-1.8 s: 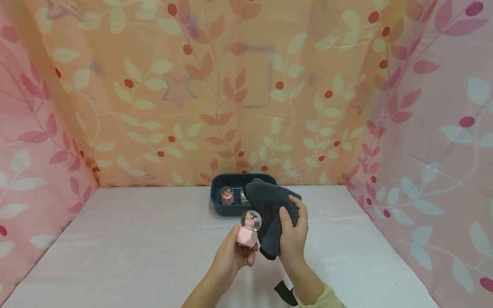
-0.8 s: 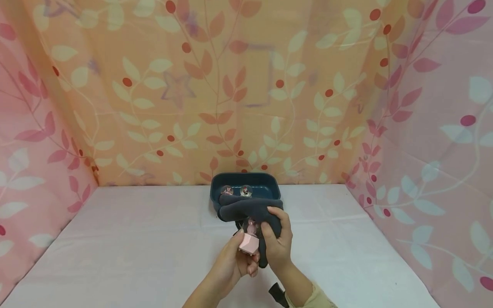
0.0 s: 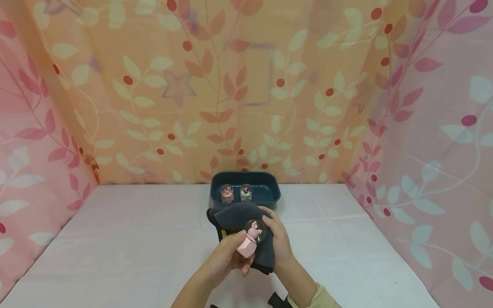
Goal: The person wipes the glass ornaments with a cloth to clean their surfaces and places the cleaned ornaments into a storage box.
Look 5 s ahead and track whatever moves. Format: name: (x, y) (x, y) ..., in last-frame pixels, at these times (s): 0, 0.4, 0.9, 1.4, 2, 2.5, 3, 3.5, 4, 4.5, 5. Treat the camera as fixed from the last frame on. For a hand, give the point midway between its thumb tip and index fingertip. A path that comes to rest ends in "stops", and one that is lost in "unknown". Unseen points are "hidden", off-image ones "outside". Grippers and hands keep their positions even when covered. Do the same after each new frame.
snow globe with faceted pink base: (251, 238) (248, 232) (234, 237) (242, 233) (241, 226) (240, 222) (239, 220) (233, 225) (238, 226) (237, 224) (234, 223)
gray and yellow cloth: (246, 229) (260, 232) (253, 217) (254, 218) (255, 240) (261, 217) (252, 238) (249, 209) (256, 216) (255, 229) (258, 225)
left hand: (250, 242) (249, 238) (242, 235) (246, 236) (242, 227) (239, 222) (237, 221) (237, 222) (236, 222) (234, 222) (228, 217)
right hand: (259, 212) (267, 208) (243, 232) (255, 210) (259, 211) (264, 207) (258, 212) (252, 222) (258, 209) (261, 209) (268, 205)

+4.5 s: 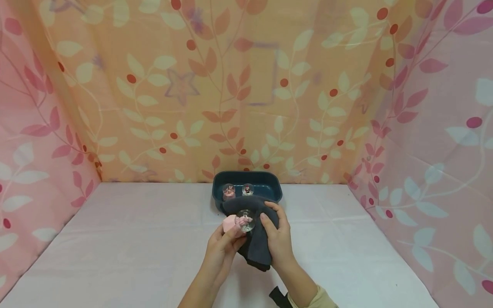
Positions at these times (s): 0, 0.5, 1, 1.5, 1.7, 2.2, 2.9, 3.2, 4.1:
snow globe with faceted pink base: (239, 223) (235, 223) (236, 228) (238, 240) (240, 241) (242, 241) (240, 237) (240, 242) (242, 238)
left hand: (236, 221) (229, 216) (234, 219) (241, 223) (243, 226) stops
right hand: (262, 209) (270, 205) (264, 209) (243, 224) (244, 223) (248, 218) (262, 213) (244, 228) (259, 218)

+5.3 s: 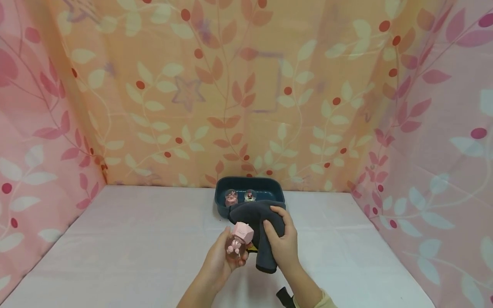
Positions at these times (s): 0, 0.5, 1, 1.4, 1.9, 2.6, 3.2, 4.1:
snow globe with faceted pink base: (239, 240) (237, 245) (244, 244) (243, 239) (241, 246) (249, 243) (243, 245) (237, 243)
gray and yellow cloth: (261, 228) (251, 230) (257, 228) (269, 224) (253, 233) (264, 223) (254, 231) (254, 233)
left hand: (238, 231) (241, 233) (246, 239) (242, 229) (238, 239) (249, 237) (240, 241) (237, 234)
right hand: (265, 216) (246, 230) (260, 220) (280, 214) (248, 233) (273, 209) (250, 231) (252, 231)

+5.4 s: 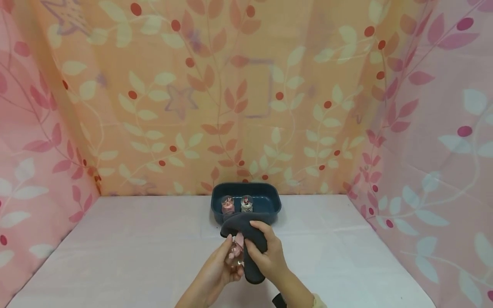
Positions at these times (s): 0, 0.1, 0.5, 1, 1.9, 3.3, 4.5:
snow globe with faceted pink base: (236, 250) (238, 250) (238, 246) (236, 247) (240, 233) (242, 222) (260, 203)
gray and yellow cloth: (251, 236) (253, 235) (261, 232) (250, 236) (261, 221) (261, 214) (302, 239)
left hand: (235, 243) (237, 243) (236, 239) (236, 240) (236, 232) (242, 221) (258, 199)
right hand: (248, 233) (252, 228) (263, 228) (246, 235) (264, 212) (270, 194) (312, 217)

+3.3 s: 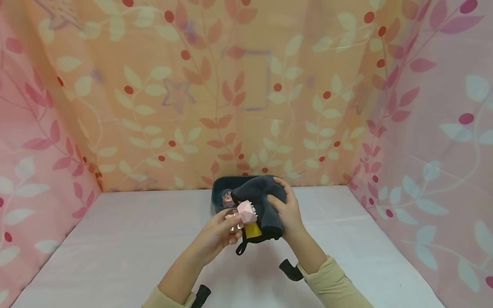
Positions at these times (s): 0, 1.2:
snow globe with faceted pink base: (241, 216) (260, 196)
gray and yellow cloth: (260, 208) (302, 231)
left hand: (241, 215) (258, 192)
right hand: (269, 187) (312, 210)

